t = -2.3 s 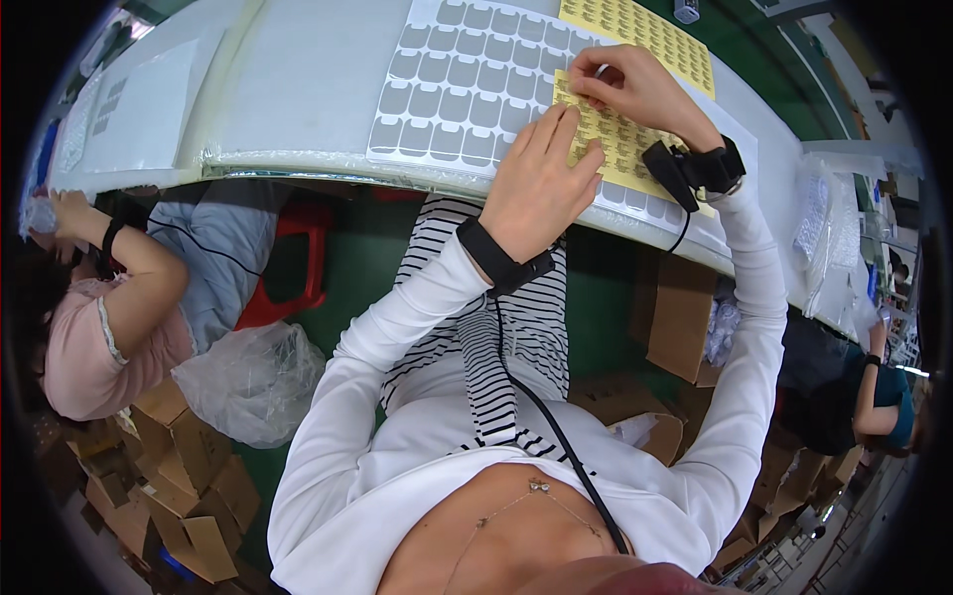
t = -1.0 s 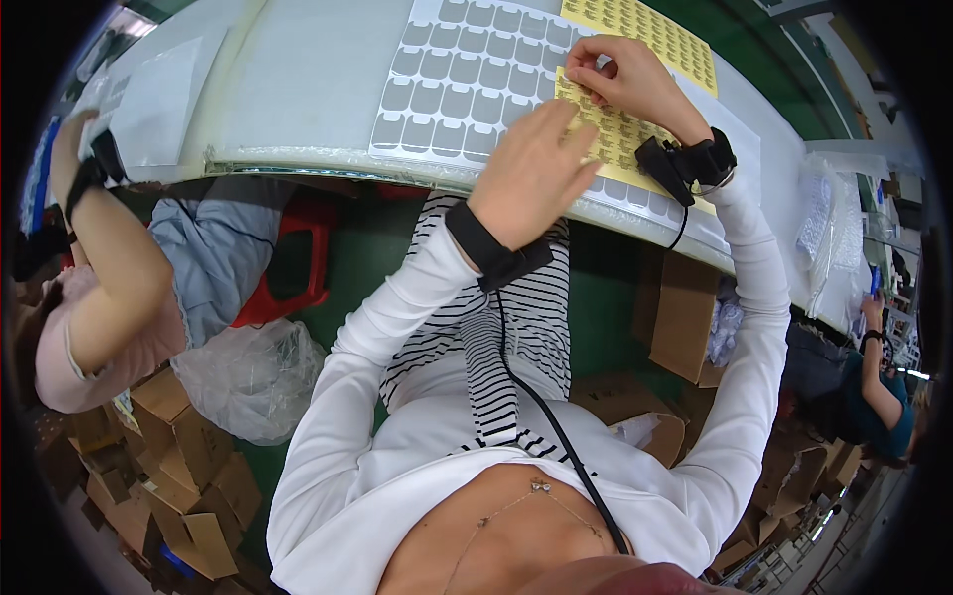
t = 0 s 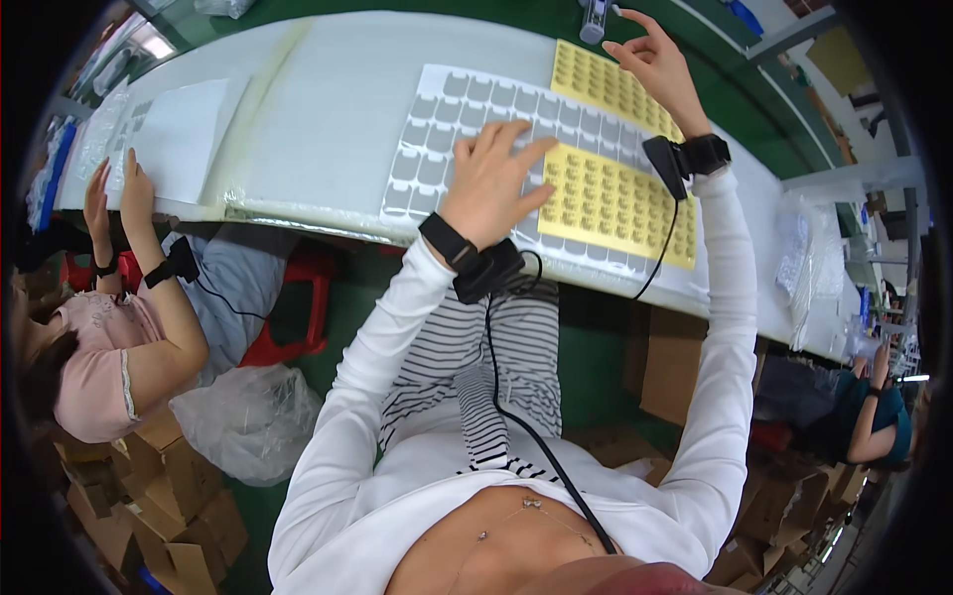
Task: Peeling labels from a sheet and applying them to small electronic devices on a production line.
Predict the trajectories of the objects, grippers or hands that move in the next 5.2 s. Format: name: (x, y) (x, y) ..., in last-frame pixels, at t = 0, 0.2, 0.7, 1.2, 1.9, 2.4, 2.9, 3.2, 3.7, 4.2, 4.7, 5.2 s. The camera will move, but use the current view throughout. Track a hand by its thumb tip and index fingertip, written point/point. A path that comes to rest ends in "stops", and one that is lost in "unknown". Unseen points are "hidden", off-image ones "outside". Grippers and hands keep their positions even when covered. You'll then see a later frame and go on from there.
lavender handheld fan: (594, 19) (593, 6) (538, 34) (505, 174) (524, 203) (523, 181) (504, 170) (507, 176) (498, 181) (480, 173) (500, 196) (489, 197)
small clear printed label: (614, 9) (615, 9) (622, 9) (540, 250) (524, 274) hidden hidden hidden hidden hidden hidden hidden
gray base sticker: hidden hidden hidden hidden hidden hidden (663, 143) (672, 143) (673, 144) (674, 148) (571, 249) (541, 231)
left hand: (549, 188)/(551, 144) (552, 193)/(559, 154) (511, 117)/(511, 88) (479, 175)/(518, 175) (520, 205)/(528, 195) (548, 263)/(531, 182) (534, 260)/(513, 170) (534, 264)/(514, 172) (530, 264)/(506, 174) (511, 236)/(509, 186) (513, 169)/(534, 158) (509, 165)/(529, 154)
right hand: (609, 48)/(620, 19) (581, 23)/outside (604, 93)/(624, 33) (569, 235)/(563, 217) (548, 261)/(545, 241) (688, 163)/(695, 134) (656, 137)/(662, 110) (652, 142)/(657, 112) (653, 146)/(657, 113) (660, 145)/(663, 108) (595, 245)/(623, 146) (567, 226)/(589, 130)

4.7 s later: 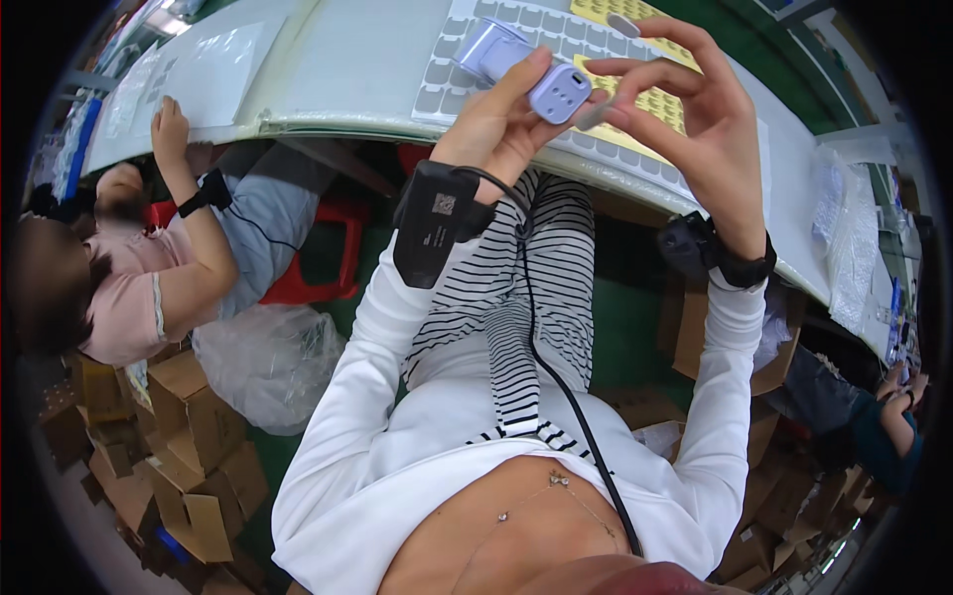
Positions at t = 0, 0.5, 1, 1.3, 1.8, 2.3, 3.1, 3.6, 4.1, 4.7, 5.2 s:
lavender handheld fan: (521, 71) (509, 72) (513, 72) (506, 71) (500, 53) (291, 20) outside hidden hidden hidden hidden
gray base sticker: (593, 115) (561, 94) (558, 92) (544, 85) (531, 76) hidden hidden hidden hidden hidden hidden
left hand: (533, 54)/(554, 56) (529, 50)/(550, 51) (526, 53)/(551, 48) (521, 51)/(538, 51) (494, 34)/(527, 42) (303, 26)/(288, 49) (599, 133)/(609, 99) (590, 134)/(602, 106) (587, 134)/(593, 82) stops
right hand: (617, 112)/(630, 22) (585, 87)/(596, 9) (579, 93)/(605, 6) (576, 68)/outside (511, 106)/(600, 14) (610, 120)/(692, 60) (679, 153)/(714, 136) (659, 155)/(697, 139) (659, 155)/(714, 137) (661, 158)/(704, 139) (661, 159)/(703, 140)

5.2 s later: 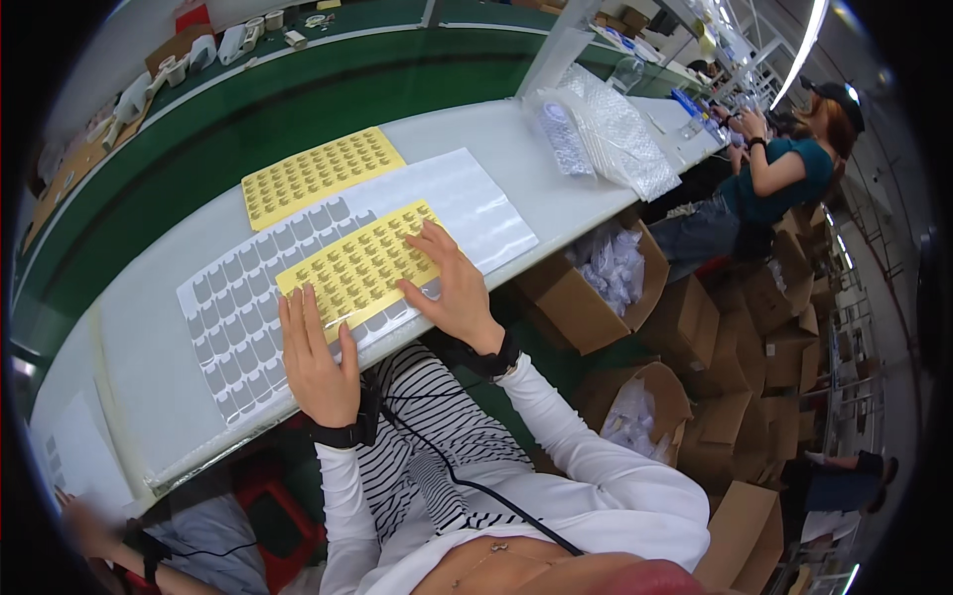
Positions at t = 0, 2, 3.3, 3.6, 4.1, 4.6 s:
right hand: (406, 284)/(420, 236) (826, 499)/(862, 514) (831, 476)/(875, 452) (824, 494)/(868, 463) unknown

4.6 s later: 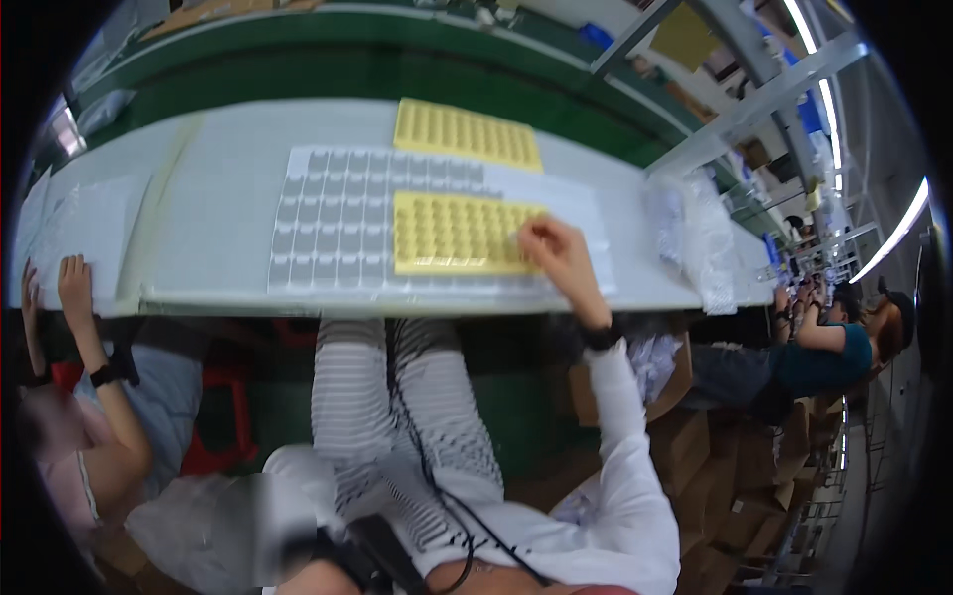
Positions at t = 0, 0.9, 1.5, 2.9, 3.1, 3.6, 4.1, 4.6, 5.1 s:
small clear printed label: hidden (426, 201) (426, 201) (432, 199) (436, 169) hidden hidden hidden (501, 186)
right hand: (523, 237)/(523, 235) (436, 194)/(440, 197) (433, 201)/(436, 195) (442, 201)/(441, 198) (453, 200)/(446, 179) (456, 262)/(483, 204) (450, 262)/(493, 196) (453, 262)/(498, 195) (458, 257)/(498, 199)

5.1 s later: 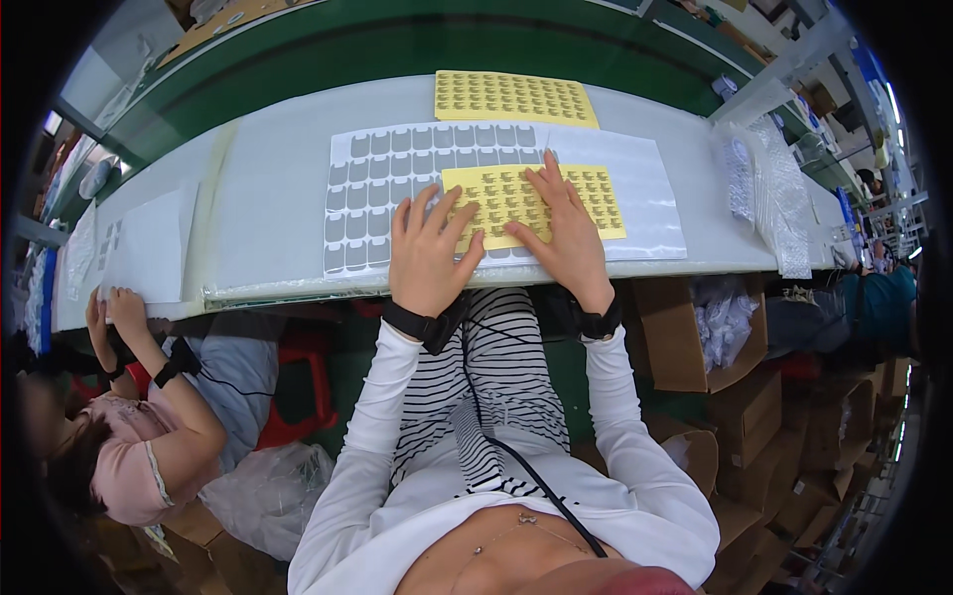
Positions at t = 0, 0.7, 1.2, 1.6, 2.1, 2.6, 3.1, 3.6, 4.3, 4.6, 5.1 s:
lavender handheld fan: hidden (717, 83) (717, 83) (717, 83) (717, 83) (717, 83) (717, 83) (717, 83) (661, 65) (651, 63) (336, 192)
small clear printed label: (546, 144) (599, 144) (583, 139) (578, 144) (560, 145) (534, 203) (575, 178) (616, 156) (693, 63) (697, 57) (477, 92)
left hand: (474, 234)/(472, 206) (469, 233)/(464, 203) (463, 224)/(458, 208) (464, 221)/(458, 205) (452, 223)/(448, 198) (448, 223)/(444, 199) (443, 225)/(441, 200) (455, 228)/(453, 203) (440, 233)/(439, 208) (439, 234)/(439, 210) (378, 239)/(386, 175)
right hand: (511, 222)/(546, 157) (554, 207)/(581, 174) (541, 210)/(550, 197) (546, 209)/(566, 183) (537, 212)/(566, 169) (545, 214)/(551, 208) (552, 216)/(559, 206) (573, 213)/(591, 190) (659, 85)/(692, 64) (654, 75)/(691, 59) (446, 248)/(497, 120)

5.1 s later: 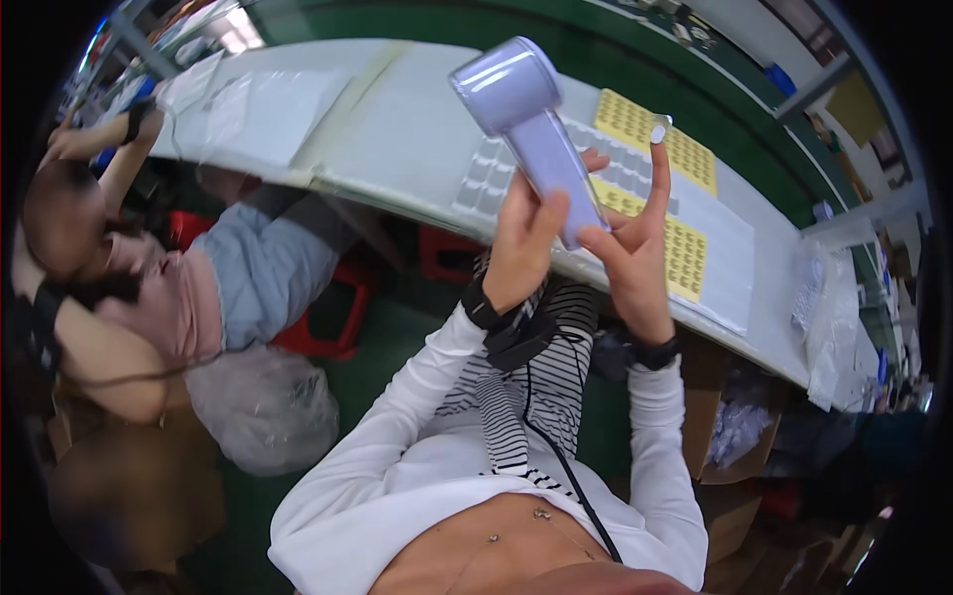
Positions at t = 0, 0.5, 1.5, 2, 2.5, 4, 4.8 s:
lavender handheld fan: (536, 137) (504, 167) (532, 195) (517, 187) (456, 178) (442, 179) (449, 178)
small clear printed label: (663, 123) (579, 229) (540, 249) (532, 238) (465, 242) hidden hidden
gray base sticker: hidden hidden hidden hidden hidden (681, 199) (505, 191)
left hand: (557, 190)/(564, 149) (485, 164)/(533, 189) (512, 160)/(555, 197) (493, 165)/(551, 195) (440, 188)/(472, 206) (455, 197)/(484, 175) (468, 149)/(492, 138)
right hand: (593, 228)/(659, 152) (594, 218)/(589, 208) (553, 235)/(563, 214) (581, 237)/(591, 190) (647, 209)/(648, 178) (684, 203)/(703, 154) (521, 195)/(531, 92)

